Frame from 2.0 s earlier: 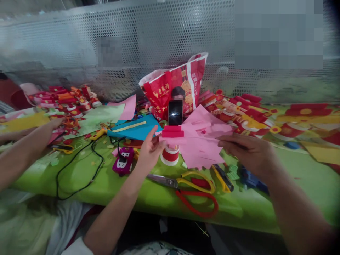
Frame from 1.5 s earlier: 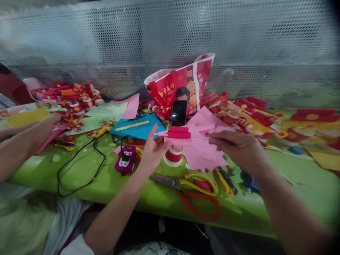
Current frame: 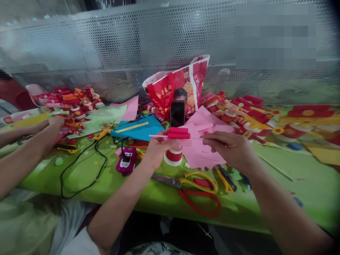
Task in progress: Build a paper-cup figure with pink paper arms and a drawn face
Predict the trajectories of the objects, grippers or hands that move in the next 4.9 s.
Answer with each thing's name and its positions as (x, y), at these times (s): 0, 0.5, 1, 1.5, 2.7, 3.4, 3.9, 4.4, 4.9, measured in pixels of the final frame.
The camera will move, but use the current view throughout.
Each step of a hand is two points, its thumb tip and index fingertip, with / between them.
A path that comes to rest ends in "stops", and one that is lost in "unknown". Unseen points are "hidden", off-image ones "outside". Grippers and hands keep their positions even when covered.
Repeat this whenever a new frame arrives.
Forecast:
left hand: (181, 141)/(175, 130) (181, 139)/(177, 135) (181, 140)/(177, 135) (183, 146)/(177, 133) (178, 140)/(174, 136) (177, 141)/(172, 135) (176, 142)/(171, 135) (161, 132)/(160, 137) (162, 132)/(160, 137)

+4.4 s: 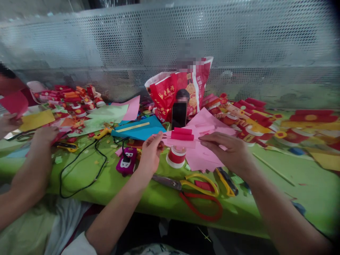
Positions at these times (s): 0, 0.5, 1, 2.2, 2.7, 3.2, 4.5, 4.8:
left hand: (163, 133)/(161, 138) (164, 133)/(162, 138) (162, 132)/(163, 135) (151, 132)/(159, 134) (175, 147)/(167, 135) (183, 146)/(177, 135) (185, 145)/(179, 137) (188, 145)/(183, 139)
right hand: (202, 142)/(198, 140) (202, 143)/(198, 143) (201, 141)/(199, 136) (224, 187)/(224, 190) (211, 146)/(209, 136) (204, 142)/(200, 138) (201, 143)/(196, 140) (201, 142)/(196, 142)

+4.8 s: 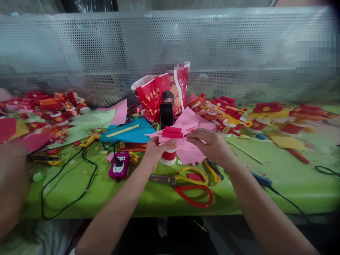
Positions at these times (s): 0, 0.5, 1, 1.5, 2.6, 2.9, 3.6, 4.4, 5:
left hand: (178, 141)/(172, 136) (177, 140)/(172, 136) (176, 140)/(172, 136) (176, 143)/(168, 136) (149, 182)/(152, 173) (153, 181)/(155, 180) (170, 150)/(165, 139) (157, 156)/(156, 148) (171, 189)/(163, 202)
right hand: (189, 137)/(184, 138) (189, 137)/(184, 139) (188, 136)/(184, 138) (192, 138)/(188, 128) (215, 184)/(209, 179) (214, 186)/(209, 181) (181, 156)/(182, 151) (187, 171)/(185, 167) (192, 195)/(189, 191)

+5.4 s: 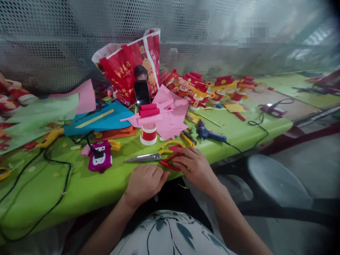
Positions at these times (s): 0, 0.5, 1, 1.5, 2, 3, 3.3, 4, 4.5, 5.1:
scissors with red and yellow handles: (161, 157) (161, 157) (161, 162) (158, 160) (150, 149) stops
small light green folded paper piece: (194, 134) (194, 134) (194, 134) (194, 134) (194, 134) (199, 133) (192, 138) (176, 136) (176, 136) (167, 143)
left hand: (166, 171)/(159, 177) (170, 173)/(164, 160) (152, 157)/(146, 152) (140, 146)/(139, 151) (142, 151)/(140, 151) (187, 155)/(189, 144) (194, 147)/(193, 132) (183, 138)/(176, 134) (179, 136)/(175, 132) (172, 146)/(166, 139)
right hand: (175, 161)/(171, 161) (173, 158)/(170, 158) (172, 163)/(171, 165) (169, 162)/(169, 164) (161, 155)/(161, 155) (200, 134)/(195, 130) (196, 140)/(190, 134) (182, 145)/(179, 126) (182, 137)/(177, 124) (216, 138)/(213, 132)

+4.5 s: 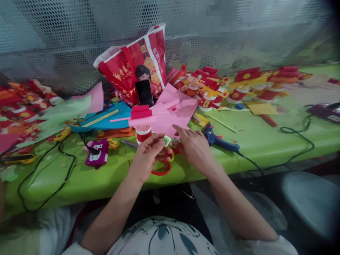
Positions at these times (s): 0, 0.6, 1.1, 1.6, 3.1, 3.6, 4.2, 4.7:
small light green folded paper piece: (166, 140) (155, 147) (123, 144) (124, 143) (133, 135) hidden hidden hidden
blue hot glue gun: (218, 140) (218, 141) (209, 136) (216, 141) stops
left hand: (167, 141)/(166, 135) (157, 151)/(156, 143) (126, 146)/(123, 139) (127, 144)/(124, 139) (134, 136)/(134, 130) stops
right hand: (179, 141)/(174, 126) (222, 146)/(220, 138) (196, 144)/(196, 137) (145, 143)/(147, 126) (143, 140)/(146, 127) stops

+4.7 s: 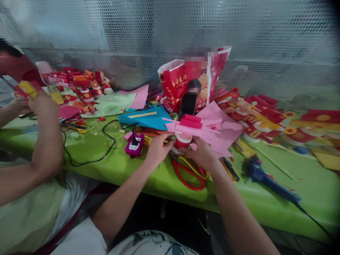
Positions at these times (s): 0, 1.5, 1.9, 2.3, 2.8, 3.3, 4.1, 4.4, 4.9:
small light green folded paper piece: hidden (171, 143) (176, 146) (179, 151) stops
blue hot glue gun: (268, 180) (283, 179) (266, 176) (248, 173) (220, 168) stops
left hand: (173, 141)/(176, 134) (174, 145)/(172, 138) (176, 150)/(176, 142) (179, 153)/(178, 146) (179, 155)/(179, 147) (180, 154)/(180, 148) (178, 153)/(179, 146) stops
right hand: (180, 147)/(184, 138) (276, 183)/(280, 171) unknown

